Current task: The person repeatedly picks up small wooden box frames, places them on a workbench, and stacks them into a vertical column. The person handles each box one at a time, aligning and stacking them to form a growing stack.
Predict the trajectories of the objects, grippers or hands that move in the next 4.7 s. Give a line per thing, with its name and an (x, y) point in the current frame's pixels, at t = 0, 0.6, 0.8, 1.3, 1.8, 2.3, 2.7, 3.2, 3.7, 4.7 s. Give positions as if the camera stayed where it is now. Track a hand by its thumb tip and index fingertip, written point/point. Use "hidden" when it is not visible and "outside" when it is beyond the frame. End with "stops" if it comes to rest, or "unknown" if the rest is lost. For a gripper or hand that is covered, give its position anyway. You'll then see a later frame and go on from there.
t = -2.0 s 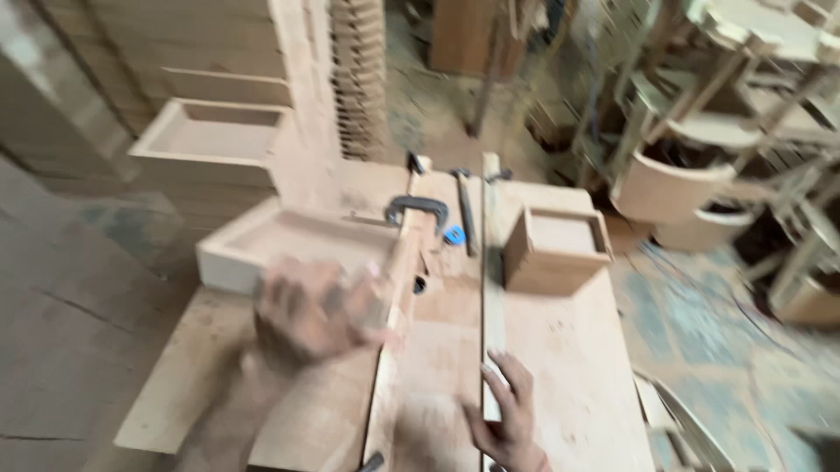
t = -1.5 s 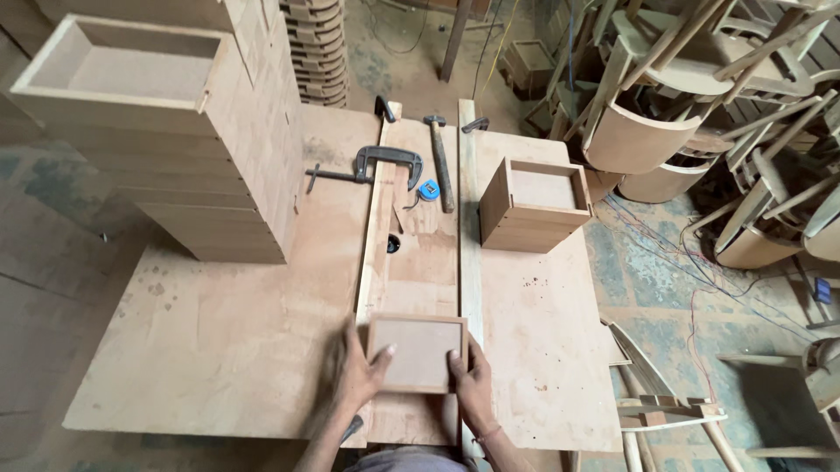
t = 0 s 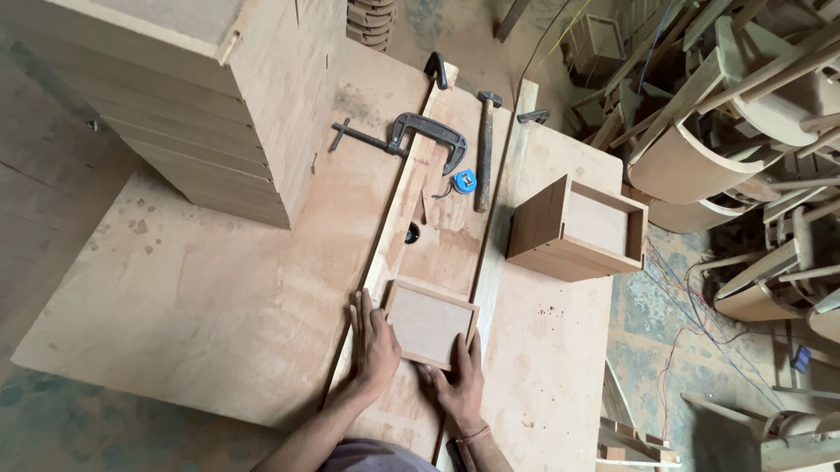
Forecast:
small wooden box frame: (428, 325) (433, 297) (437, 276) (440, 263) (441, 255) (444, 252) (450, 259) (445, 313) (455, 315) (548, 295)
left hand: (389, 316)/(384, 307) (395, 283)/(370, 250) (405, 253)/(369, 220) (406, 236)/(377, 213) (407, 232)/(381, 221) (410, 226)/(382, 217) (419, 232)/(417, 220) (426, 335)/(390, 294) (437, 352)/(418, 305) (524, 341)/(499, 274)
right hand: (429, 364)/(463, 332) (432, 334)/(461, 305) (436, 311)/(465, 284) (438, 298)/(467, 273) (437, 290)/(466, 264) (439, 283)/(469, 257) (461, 286)/(484, 256) (498, 347)/(485, 332) (511, 325)/(492, 313) (618, 352)/(626, 310)

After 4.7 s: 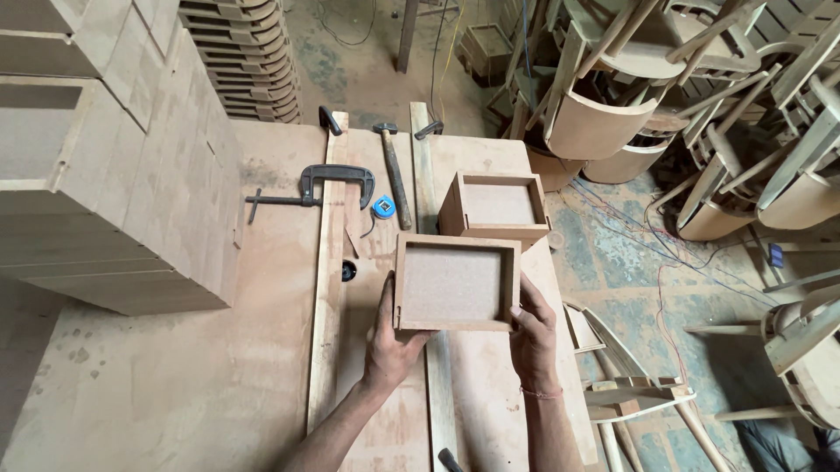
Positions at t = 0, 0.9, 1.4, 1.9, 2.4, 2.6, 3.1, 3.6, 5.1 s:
small wooden box frame: (455, 282) (503, 195) (507, 193) stops
small wooden box frame: (26, 134) (26, 134) (26, 134) (26, 134) (250, 329) (354, 383) (392, 381) (389, 363) (389, 291)
left hand: (437, 329)/(391, 279) (502, 221)/(466, 181) (499, 226)/(462, 184) (63, 203)/outside (320, 434)/(294, 400) (355, 428)/(346, 374) (341, 394)/(319, 364) (333, 370)/(319, 352) (330, 282)/(296, 270)
right hand: (514, 309)/(514, 270) (550, 186)/(551, 172) (549, 186)/(553, 174) (510, 325)/(528, 307) (351, 453)/(391, 410) (378, 415)/(400, 377) (417, 379)/(427, 361) (407, 358)/(421, 340) (379, 320)/(399, 287)

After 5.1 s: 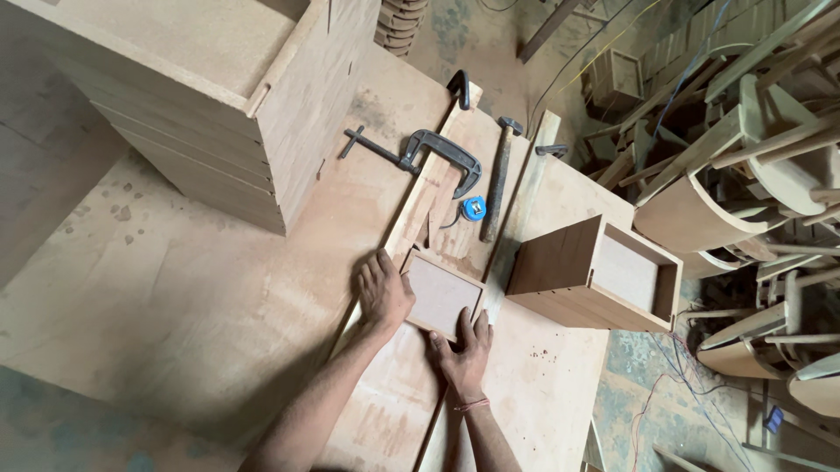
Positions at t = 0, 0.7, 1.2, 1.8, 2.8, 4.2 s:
small wooden box frame: (440, 295) (446, 286) (451, 292) (432, 365) (598, 350) (659, 272)
left hand: (407, 273)/(380, 243) (412, 261)/(383, 248) (418, 271)/(412, 249) (403, 379)/(381, 343) (561, 390)/(544, 319) (602, 299)/(589, 236)
right hand: (433, 334)/(467, 310) (436, 321)/(471, 297) (444, 321)/(479, 296) (488, 401)/(481, 384) (653, 409)/(676, 388) (733, 356)/(754, 346)

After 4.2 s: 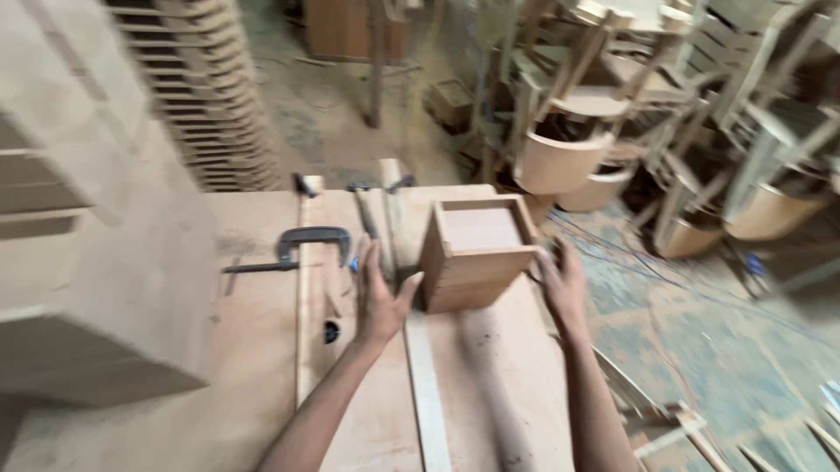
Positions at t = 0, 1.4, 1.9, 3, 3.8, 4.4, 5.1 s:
small wooden box frame: (33, 260) (364, 461) (363, 440) (344, 357) (343, 342) (344, 338) (363, 398)
left hand: (417, 273)/(372, 239) (336, 462)/(306, 430) (319, 431)/(305, 426) (306, 351)/(267, 339) (308, 338)/(277, 342) (306, 333)/(280, 334) (332, 409)/(299, 395)
right hand: (542, 251)/(556, 235) (406, 443)/(404, 426) (402, 426)/(404, 408) (359, 389)/(379, 350) (359, 373)/(378, 335) (354, 368)/(375, 328) (418, 406)/(423, 377)

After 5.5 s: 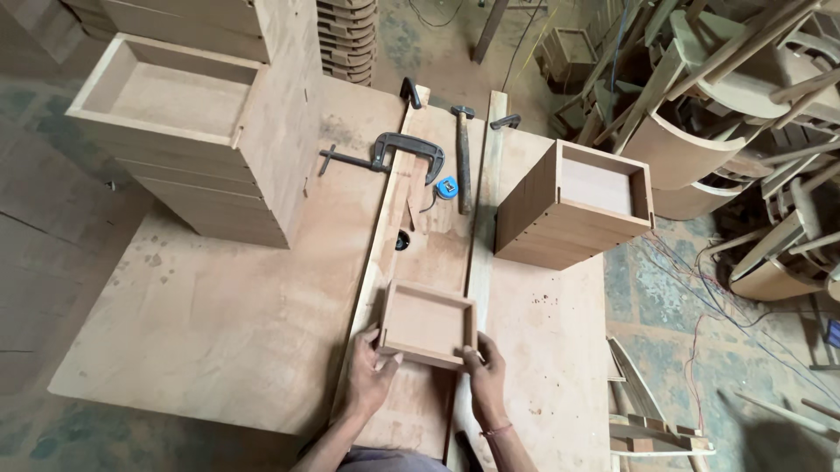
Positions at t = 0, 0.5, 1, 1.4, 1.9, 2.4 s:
small wooden box frame: (428, 326) (502, 281) (604, 178) (599, 176) (603, 175) (617, 176)
left hand: (403, 352)/(384, 321) (470, 321)/(449, 284) (588, 209)/(566, 177) (591, 201)/(567, 165) (591, 205)/(568, 166) (268, 155)/(227, 117)
right hand: (466, 347)/(471, 333) (564, 319)/(576, 294) (683, 193)/(689, 174) (676, 186)/(677, 170) (684, 184)/(684, 174) (715, 311)/(729, 299)

